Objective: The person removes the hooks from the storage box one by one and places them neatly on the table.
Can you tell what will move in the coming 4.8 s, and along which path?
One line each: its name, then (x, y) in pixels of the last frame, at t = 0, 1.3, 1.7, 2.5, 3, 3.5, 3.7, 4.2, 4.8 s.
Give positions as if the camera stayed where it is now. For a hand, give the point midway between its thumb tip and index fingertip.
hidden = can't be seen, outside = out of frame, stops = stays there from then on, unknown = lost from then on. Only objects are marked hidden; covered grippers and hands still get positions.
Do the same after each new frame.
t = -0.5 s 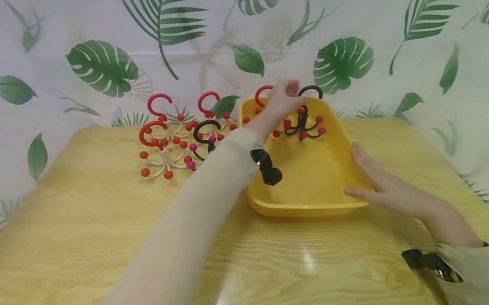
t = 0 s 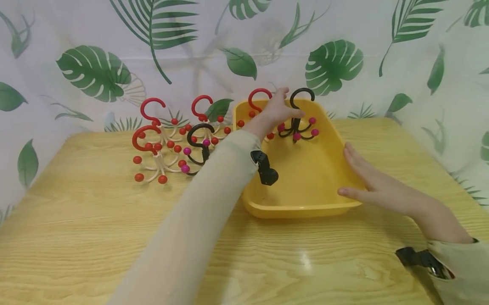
black hook with pink balls: (296, 120) (307, 112) (294, 128) (207, 169) (163, 195) (151, 192) stops
left hand: (300, 105) (311, 92) (300, 95) (217, 135) (173, 161) (159, 160) (157, 159) (157, 161) (152, 168)

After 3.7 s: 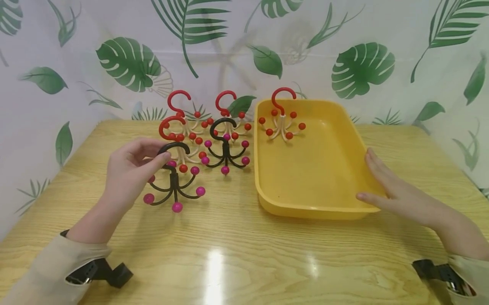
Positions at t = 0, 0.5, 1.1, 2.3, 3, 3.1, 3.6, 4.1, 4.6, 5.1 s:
left hand: (183, 150) (182, 152) (177, 159) (181, 159) (206, 131) (220, 133) (272, 144) (286, 125) (286, 109) (288, 105)

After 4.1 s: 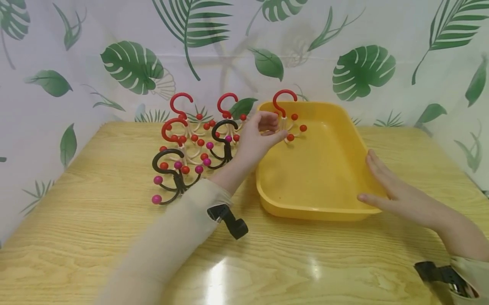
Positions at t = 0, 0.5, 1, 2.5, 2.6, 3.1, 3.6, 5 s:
red and cream hook with red balls: (283, 122) (283, 122) (285, 122) (287, 122) (287, 122) (293, 122) (302, 123) (234, 179)
left hand: (287, 127) (287, 111) (289, 107) (300, 108) (303, 110) (305, 114) (313, 106) (246, 150)

